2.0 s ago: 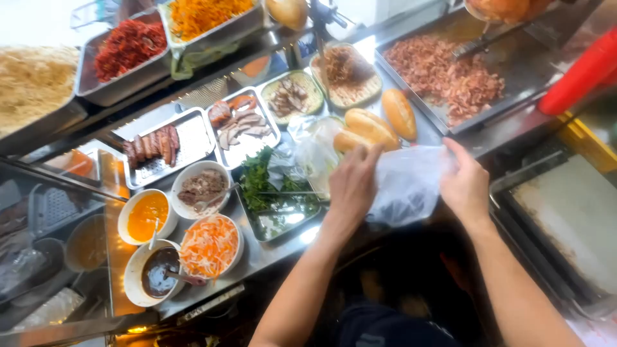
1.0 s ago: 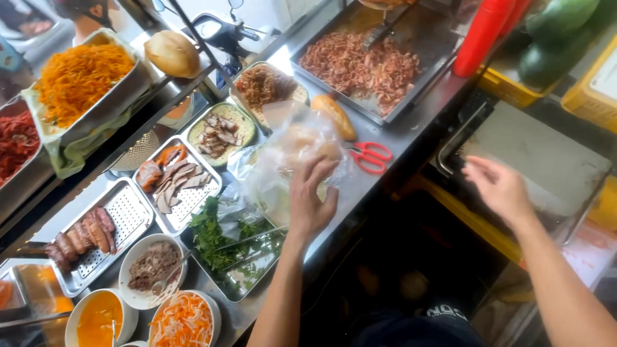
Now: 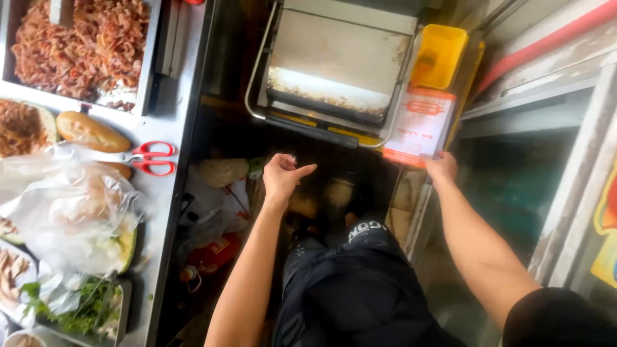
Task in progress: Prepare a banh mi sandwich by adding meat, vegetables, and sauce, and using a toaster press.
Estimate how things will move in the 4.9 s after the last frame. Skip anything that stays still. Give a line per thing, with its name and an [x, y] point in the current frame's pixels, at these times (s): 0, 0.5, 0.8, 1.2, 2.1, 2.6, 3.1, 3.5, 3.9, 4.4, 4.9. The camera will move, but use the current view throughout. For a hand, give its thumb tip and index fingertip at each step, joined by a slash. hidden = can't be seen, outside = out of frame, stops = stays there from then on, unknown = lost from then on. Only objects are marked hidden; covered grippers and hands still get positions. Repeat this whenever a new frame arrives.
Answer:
white and orange paper sandwich bag: [420, 127] [425, 123] [431, 126] [400, 156] [154, 299] outside [128, 331] [207, 221] [274, 156] [282, 147] [276, 147]
metal tongs: [96, 297] [96, 297] [96, 297] [96, 297] [96, 297] [93, 303] [74, 297] [167, 155] [278, 103] [309, 104] [306, 125]
left hand: [313, 170]/[295, 165] [308, 166]/[292, 164] [281, 158]/[281, 153] [337, 179]/[323, 136] [141, 309]/[153, 296] outside outside/[130, 340] [211, 229]/[209, 221] [272, 161]/[267, 153] [279, 142]/[277, 136] [268, 142]/[271, 139]
right hand: [420, 156]/[437, 154] [429, 151]/[439, 155] [455, 151]/[452, 156] [435, 128]/[449, 112] [123, 300]/[117, 301] [112, 297]/[92, 292] [89, 310]/[97, 286] [195, 172]/[207, 175] [287, 123]/[289, 130] [312, 140]/[302, 142] [304, 157]/[298, 155]

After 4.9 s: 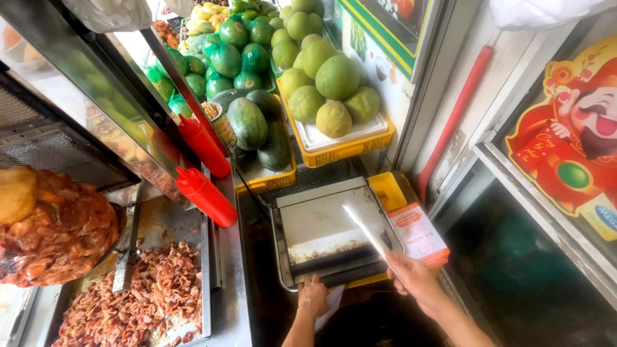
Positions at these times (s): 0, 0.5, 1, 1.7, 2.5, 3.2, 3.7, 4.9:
white and orange paper sandwich bag: [330, 305] [330, 303] [332, 302] [333, 303] [303, 213] [321, 277] [294, 248] outside
metal tongs: [371, 236] [365, 244] [360, 248] [365, 277] [323, 262] [431, 327] [391, 282] [164, 323]
steel toaster press lid with black handle: [328, 229] [328, 229] [328, 229] [334, 221] [338, 188] [331, 213] [331, 222] [331, 222]
toasted banh mi sandwich: hidden hidden hidden hidden [309, 235] [386, 304] [332, 287] hidden
left hand: [321, 304]/[320, 301] [324, 303]/[317, 297] [326, 300]/[317, 294] [327, 310]/[320, 296] [290, 211]/[291, 206] [316, 282]/[316, 271] [294, 268]/[292, 263] outside
right hand: [387, 256]/[378, 264] [378, 259]/[369, 265] [372, 260]/[362, 268] [378, 292]/[377, 297] [331, 273]/[330, 275] [465, 342]/[453, 338] [425, 277]/[407, 276] [182, 322]/[180, 307]

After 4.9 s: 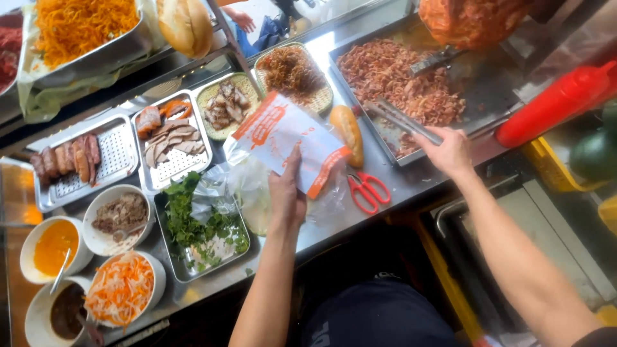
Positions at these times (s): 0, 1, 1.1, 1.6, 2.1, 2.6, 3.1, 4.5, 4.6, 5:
clear plastic bag: [323, 198] [282, 169] [276, 172] [281, 175] [336, 158] [320, 151] stops
white and orange paper sandwich bag: [291, 145] [320, 258] [314, 241] [312, 249] [327, 162] [330, 145] stops
white and orange paper sandwich bag: outside outside outside outside outside outside outside [499, 288] [479, 278] [401, 224]
metal tongs: [403, 120] [415, 127] stops
left hand: [300, 149]/[295, 145] [243, 185]/[242, 182] [240, 181]/[235, 179] [216, 188]/[214, 185] [299, 223]/[292, 220] [288, 209]/[278, 195] [529, 336]/[544, 328] [563, 326]/[563, 323] [534, 288]/[512, 292] [393, 231]/[387, 231]
right hand: [415, 137]/[424, 129] [348, 253]/[338, 245] [338, 237]/[331, 236] [336, 254]/[333, 240] [317, 172]/[325, 172] [351, 194]/[353, 183] outside [566, 323]/[578, 318] [540, 289]/[549, 293] [414, 181]/[413, 169]

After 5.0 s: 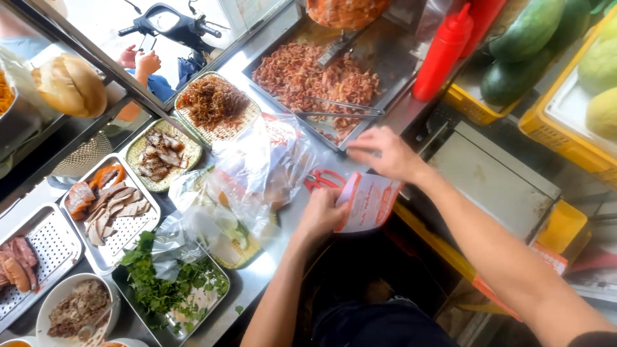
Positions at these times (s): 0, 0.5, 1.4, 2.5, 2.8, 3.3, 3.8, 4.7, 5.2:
white and orange paper sandwich bag: [366, 202] [377, 218] [405, 224] [418, 228] stops
metal tongs: [342, 110] [352, 103] [511, 273] [565, 261] [570, 262] [566, 261] [565, 260] [549, 266] [544, 269]
left hand: [353, 209]/[349, 212] [372, 222]/[370, 215] [400, 225]/[399, 218] [406, 224]/[401, 221] [407, 225]/[400, 224] [410, 229]/[404, 223] [413, 230]/[405, 224] [416, 229]/[411, 224] [416, 232]/[413, 225]
right hand: [353, 156]/[348, 147] [366, 120]/[376, 107] [509, 297]/[496, 294] [556, 274]/[536, 269] [561, 276]/[540, 269] [555, 275]/[535, 269] [555, 277]/[536, 270] [544, 282]/[528, 276] [540, 283]/[525, 279]

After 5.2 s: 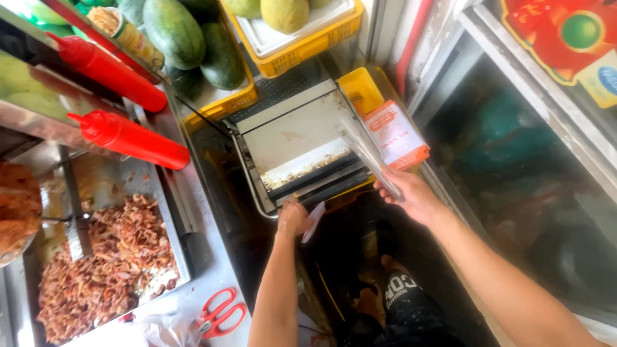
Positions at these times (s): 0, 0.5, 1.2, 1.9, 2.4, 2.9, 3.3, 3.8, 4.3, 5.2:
white and orange paper sandwich bag: [313, 222] [312, 221] [311, 222] [311, 223] [311, 222] [294, 193] [267, 137] [267, 140] [269, 141] [269, 156]
metal tongs: [369, 159] [366, 159] [355, 166] [336, 163] [335, 169] [362, 205] [331, 181] [322, 172] [326, 172] [340, 201]
steel toaster press lid with black handle: [297, 143] [297, 143] [297, 143] [297, 143] [297, 143] [294, 130] [291, 104] [291, 105] [291, 107] [296, 114]
toasted banh mi sandwich: hidden hidden hidden hidden hidden [311, 170] [307, 148] [303, 143] [303, 145] [322, 173]
left hand: [314, 222]/[308, 219] [308, 222]/[306, 220] [308, 223]/[304, 220] [310, 224]/[304, 222] [310, 225]/[304, 223] [277, 196]/[273, 195] [250, 142]/[240, 140] [252, 141]/[242, 143] [253, 143]/[245, 144] [256, 155]/[246, 159]
right hand: [380, 167]/[376, 171] [378, 169]/[375, 174] [366, 173]/[362, 179] [349, 174]/[345, 178] [346, 183]/[343, 185] [380, 210]/[374, 221] [346, 196]/[344, 195] [331, 187]/[330, 186] [331, 189]/[338, 179] [349, 218]/[350, 209]

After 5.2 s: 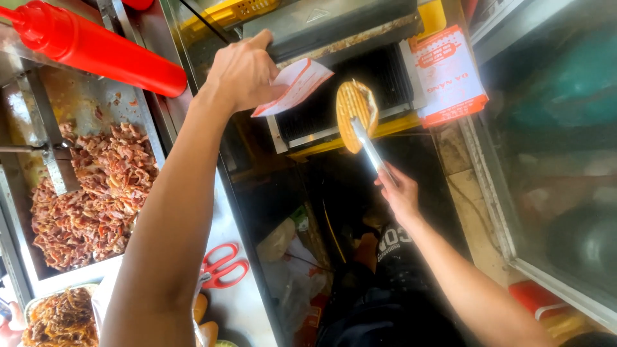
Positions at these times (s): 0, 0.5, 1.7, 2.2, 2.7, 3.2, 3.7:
clear plastic bag: [102, 301] [102, 301] [102, 301] [102, 301] [102, 301] [102, 301] outside
white and orange paper sandwich bag: [294, 87] [332, 172] outside outside outside [206, 288] outside
metal tongs: [371, 150] [477, 199] [216, 324] [134, 336] [113, 210] [126, 213] [126, 213]
steel toaster press lid with black handle: [337, 27] [332, 69] [307, 122] stops
toasted banh mi sandwich: [356, 115] [427, 175] [165, 343] hidden hidden hidden hidden
left hand: [276, 84]/[263, 88] [325, 172]/[319, 168] outside outside outside outside outside
right hand: [380, 173]/[382, 161] [526, 222]/[507, 208] [245, 328]/[218, 303] [144, 337]/[124, 328] [141, 204]/[114, 188] [200, 277]/[207, 268] outside

